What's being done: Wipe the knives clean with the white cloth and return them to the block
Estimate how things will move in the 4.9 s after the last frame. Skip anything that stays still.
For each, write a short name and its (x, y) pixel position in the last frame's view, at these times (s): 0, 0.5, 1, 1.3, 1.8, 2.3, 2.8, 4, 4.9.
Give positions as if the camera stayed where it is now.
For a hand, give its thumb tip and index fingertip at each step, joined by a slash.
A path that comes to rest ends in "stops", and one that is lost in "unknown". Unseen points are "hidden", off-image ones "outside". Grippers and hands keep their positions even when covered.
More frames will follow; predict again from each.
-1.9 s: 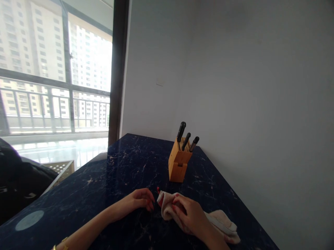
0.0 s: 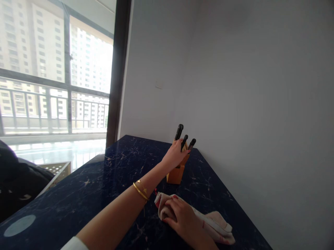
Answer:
small black-handled knife: (183, 145) (181, 129) (127, 174) (125, 178) (129, 181) (131, 182) (136, 185) (151, 202) (152, 204)
white cloth with red markings: (199, 218) (200, 219) (200, 222) (199, 220) (199, 219) (200, 220) (201, 220) (193, 214) (194, 213)
left hand: (187, 150)/(185, 141) (189, 126)/(189, 124) (120, 169)/(121, 166) (116, 173)/(119, 171) (122, 177)/(124, 175) (123, 178)/(126, 175) (127, 180)/(131, 177) (150, 205)/(151, 204) (151, 207)/(151, 206)
right hand: (166, 221)/(164, 209) (166, 219)/(164, 209) (166, 213)/(165, 204) (166, 211)/(165, 202) (166, 211)/(165, 204) (166, 211)/(166, 205) (169, 210)/(166, 206) (164, 202)/(159, 200) (166, 204)/(160, 202)

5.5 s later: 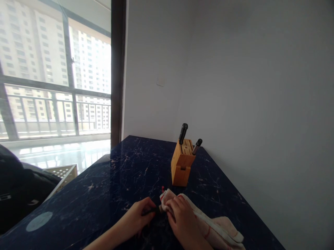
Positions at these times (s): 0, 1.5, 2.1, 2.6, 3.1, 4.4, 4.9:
left hand: (155, 213)/(156, 211) (149, 217)/(154, 215) (155, 214)/(156, 215) (154, 214)/(157, 212) (155, 212)/(158, 208) (155, 219)/(162, 208) (155, 219)/(163, 211)
right hand: (172, 211)/(167, 209) (169, 208)/(164, 203) (169, 212)/(164, 210) (172, 207)/(168, 203) (173, 205)/(168, 199) (171, 210)/(167, 207) (172, 212)/(167, 209)

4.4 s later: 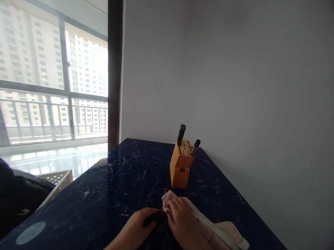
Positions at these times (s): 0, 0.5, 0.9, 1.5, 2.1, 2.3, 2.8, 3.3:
white cloth with red markings: (205, 224) (203, 222) (199, 218) (192, 213) (197, 217) (199, 216) (198, 218) (203, 222)
left hand: (154, 223)/(162, 212) (155, 223)/(163, 214) (153, 224)/(160, 214) (151, 223)/(156, 217) (154, 221)/(157, 220) stops
right hand: (171, 213)/(167, 210) (172, 215)/(167, 212) (167, 219)/(165, 215) (163, 214)/(163, 212) (168, 213)/(166, 212) (170, 209)/(167, 209) (163, 219)/(166, 212) (172, 214)/(168, 211)

